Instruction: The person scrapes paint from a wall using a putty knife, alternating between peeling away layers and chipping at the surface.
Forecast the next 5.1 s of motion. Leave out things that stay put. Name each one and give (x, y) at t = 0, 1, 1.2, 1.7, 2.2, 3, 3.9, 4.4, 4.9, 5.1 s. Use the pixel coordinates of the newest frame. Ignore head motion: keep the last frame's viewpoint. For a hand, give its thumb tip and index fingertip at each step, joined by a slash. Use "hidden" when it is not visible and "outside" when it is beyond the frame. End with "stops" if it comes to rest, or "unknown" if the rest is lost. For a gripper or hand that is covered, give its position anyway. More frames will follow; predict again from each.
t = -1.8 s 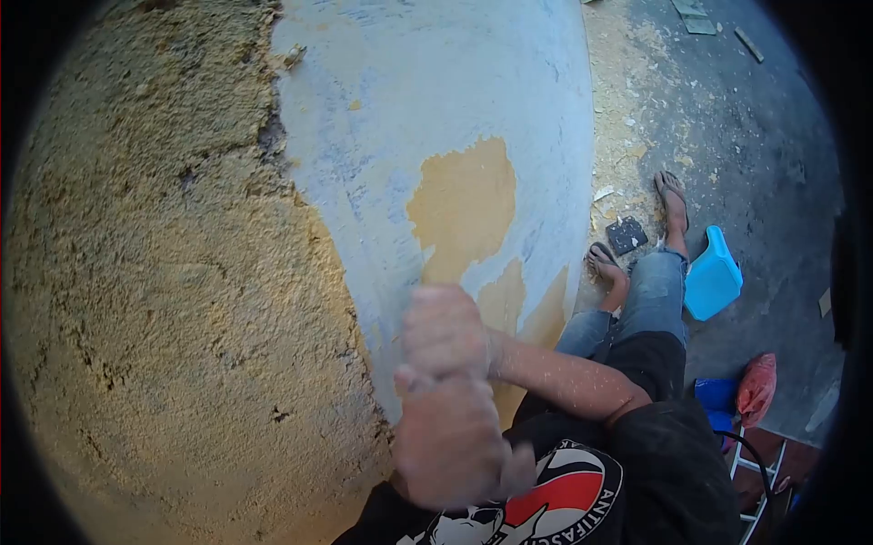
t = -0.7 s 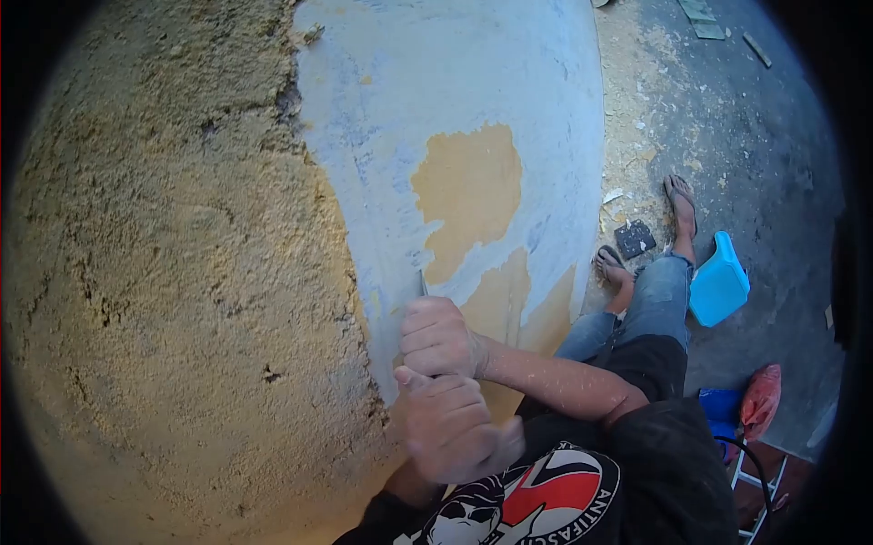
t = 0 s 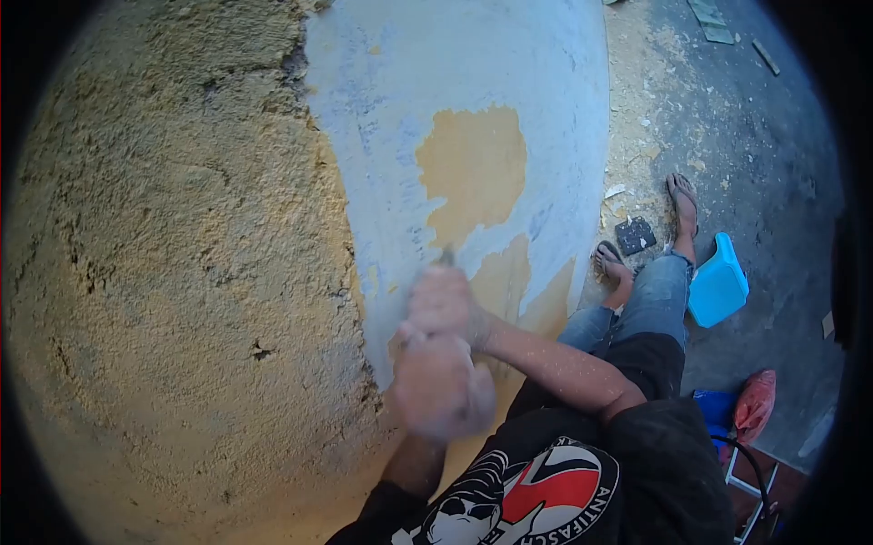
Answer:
metal putty knife: (436, 277) (440, 283) (442, 279) (442, 265) (449, 257) (444, 261) (444, 264) (454, 256) (473, 235) (465, 239)
left hand: (460, 375)/(465, 374) (504, 372)/(494, 393) (514, 392)/(496, 402) (521, 380)/(507, 384) (508, 349)/(498, 366) (509, 376)/(491, 396) (518, 353)/(497, 373) (492, 361)/(482, 370) (534, 333)/(519, 348) (560, 349)/(529, 373)
right hand: (402, 360)/(427, 352) (412, 348)/(441, 343) (415, 357)/(445, 351) (413, 335)/(448, 331) (416, 320)/(447, 319) (435, 338)/(463, 326) (423, 322)/(456, 321) (439, 300)/(472, 306) (452, 295)/(485, 301) (452, 309)/(486, 307)

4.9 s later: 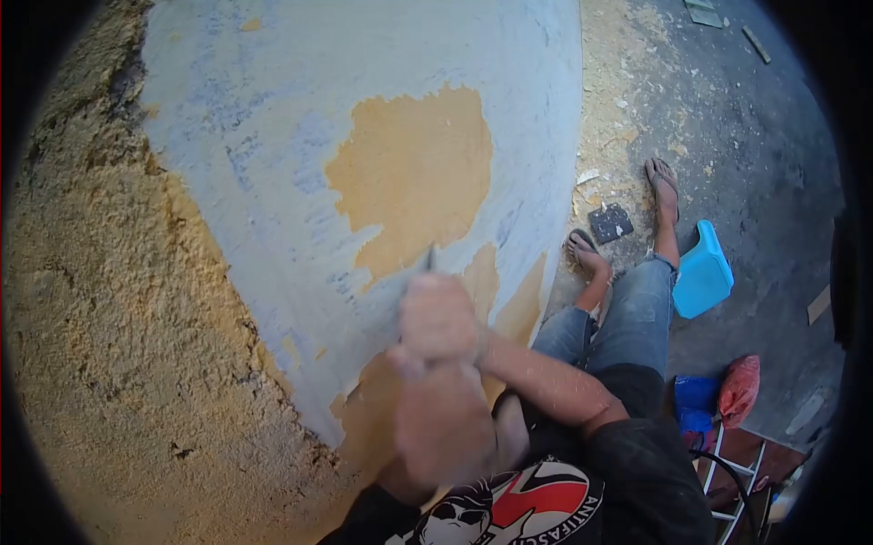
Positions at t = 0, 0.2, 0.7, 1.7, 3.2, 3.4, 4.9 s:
metal putty knife: (419, 278) (407, 290) (429, 275) (486, 420) hidden hidden hidden
left hand: (506, 410)/(486, 429) (541, 454)/(499, 474) (534, 404)/(512, 425) (583, 468)/(558, 455) (655, 412)/(656, 394) (710, 387)/(713, 378) unknown
right hand: (395, 366)/(440, 368) (395, 386)/(441, 379) (408, 348)/(447, 352) (618, 402)/(632, 345) unknown

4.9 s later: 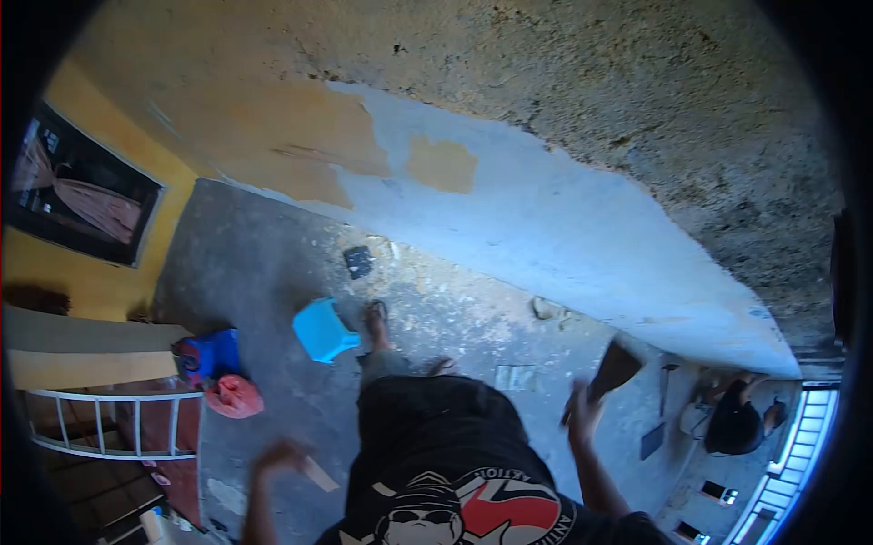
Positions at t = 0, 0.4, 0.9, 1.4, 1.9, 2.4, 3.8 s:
metal putty knife: (611, 373) (588, 352) (552, 320) (509, 285) (487, 225) (470, 221) (479, 212)

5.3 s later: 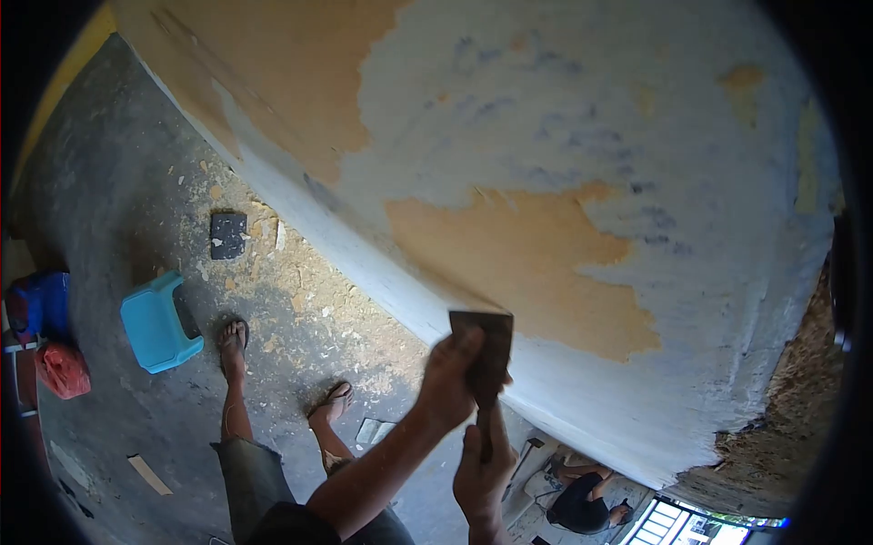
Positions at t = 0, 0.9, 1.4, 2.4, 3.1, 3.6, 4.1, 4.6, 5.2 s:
metal putty knife: (484, 371) (474, 359) (478, 354) (462, 347) (423, 331) (401, 322) (391, 310) (390, 313) (397, 318)
left hand: (466, 323)/(489, 326) (461, 314)/(481, 319) (457, 313)/(477, 319) (444, 296)/(464, 305) (410, 292)/(430, 293) (420, 315)/(425, 316) (408, 305)/(411, 308) (410, 300)/(412, 301) (422, 307)/(420, 312)
right hand: (475, 423)/(492, 389) (456, 414)/(474, 381) (462, 412)/(480, 379) (448, 401)/(466, 369) (409, 395)/(419, 370) (380, 358)/(357, 370) (367, 350)/(355, 337) (368, 345)/(352, 337) (375, 352)/(363, 335)

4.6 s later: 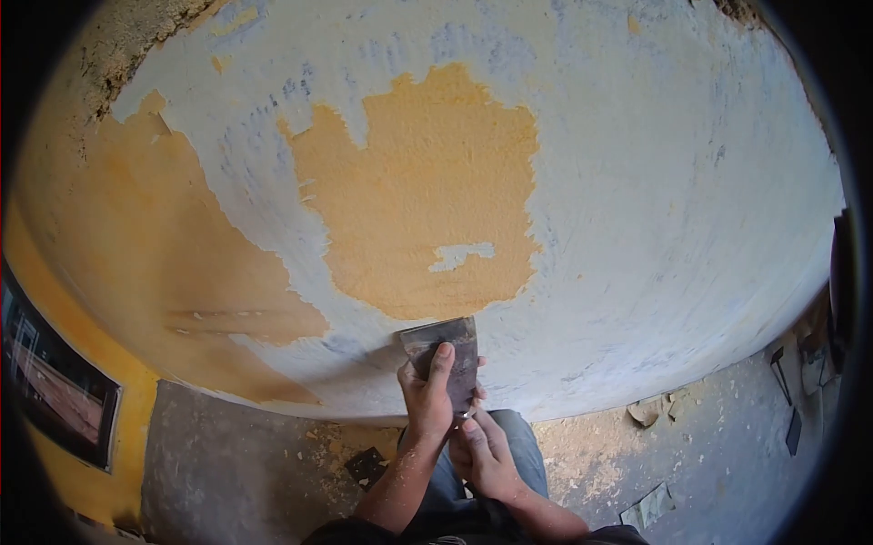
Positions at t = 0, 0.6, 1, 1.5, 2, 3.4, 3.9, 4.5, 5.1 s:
metal putty knife: (453, 375) (461, 372) (459, 367) (460, 363) (463, 361) (523, 355) (516, 306) (504, 297) (507, 314)
left hand: (446, 344)/(462, 350) (456, 337)/(473, 350) (456, 338)/(469, 350) (458, 330)/(470, 342) (460, 329)/(473, 340) (518, 310)/(530, 317) (513, 282)/(529, 291) (498, 275)/(519, 283) (502, 283)/(517, 285)
right hand: (467, 420)/(452, 426) (476, 418)/(459, 417) (474, 417)/(457, 420) (472, 418)/(455, 417) (474, 412)/(460, 421) (540, 399)/(522, 410) (545, 378)/(528, 397) (542, 377)/(522, 391) (545, 385)/(527, 395)

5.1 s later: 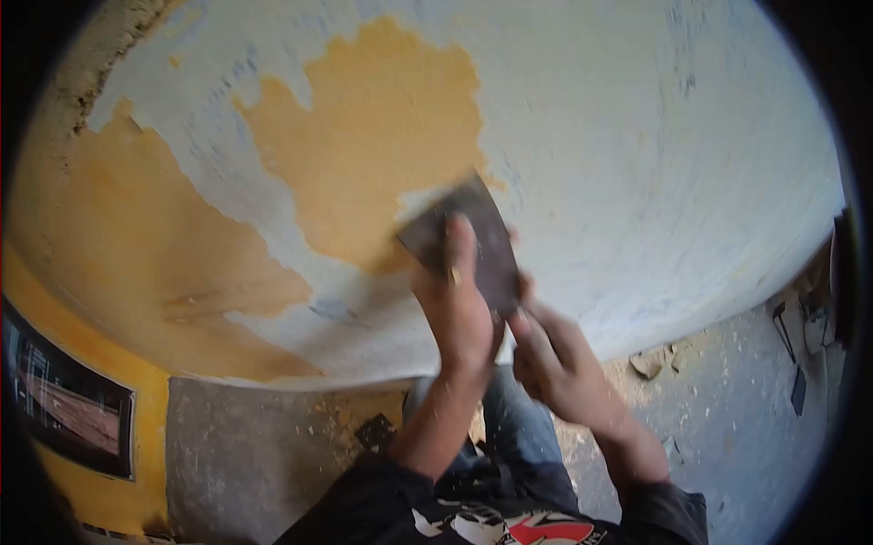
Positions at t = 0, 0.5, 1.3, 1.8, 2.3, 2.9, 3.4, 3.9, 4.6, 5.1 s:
metal putty knife: (475, 255) (464, 250) (486, 274) (550, 389) (617, 303) (532, 260) (544, 260) (578, 277) (546, 283) (541, 350)
left hand: (461, 222)/(483, 226) (447, 233)/(473, 232) (456, 247)/(482, 246) (494, 350)/(543, 356) (643, 281)/(649, 278) (588, 250)/(567, 253) (603, 259)/(582, 263) (611, 278)/(587, 289) (585, 290)/(570, 295) (565, 382)/(557, 380)
right hand: (522, 327)/(507, 340) (512, 327)/(499, 334) (521, 339)/(515, 345) (546, 503)/(542, 499) (817, 326)/(759, 346) (710, 320)/(675, 318) (704, 355)/(677, 345) (699, 371)/(669, 359) (689, 370)/(657, 355) (579, 391)/(581, 370)

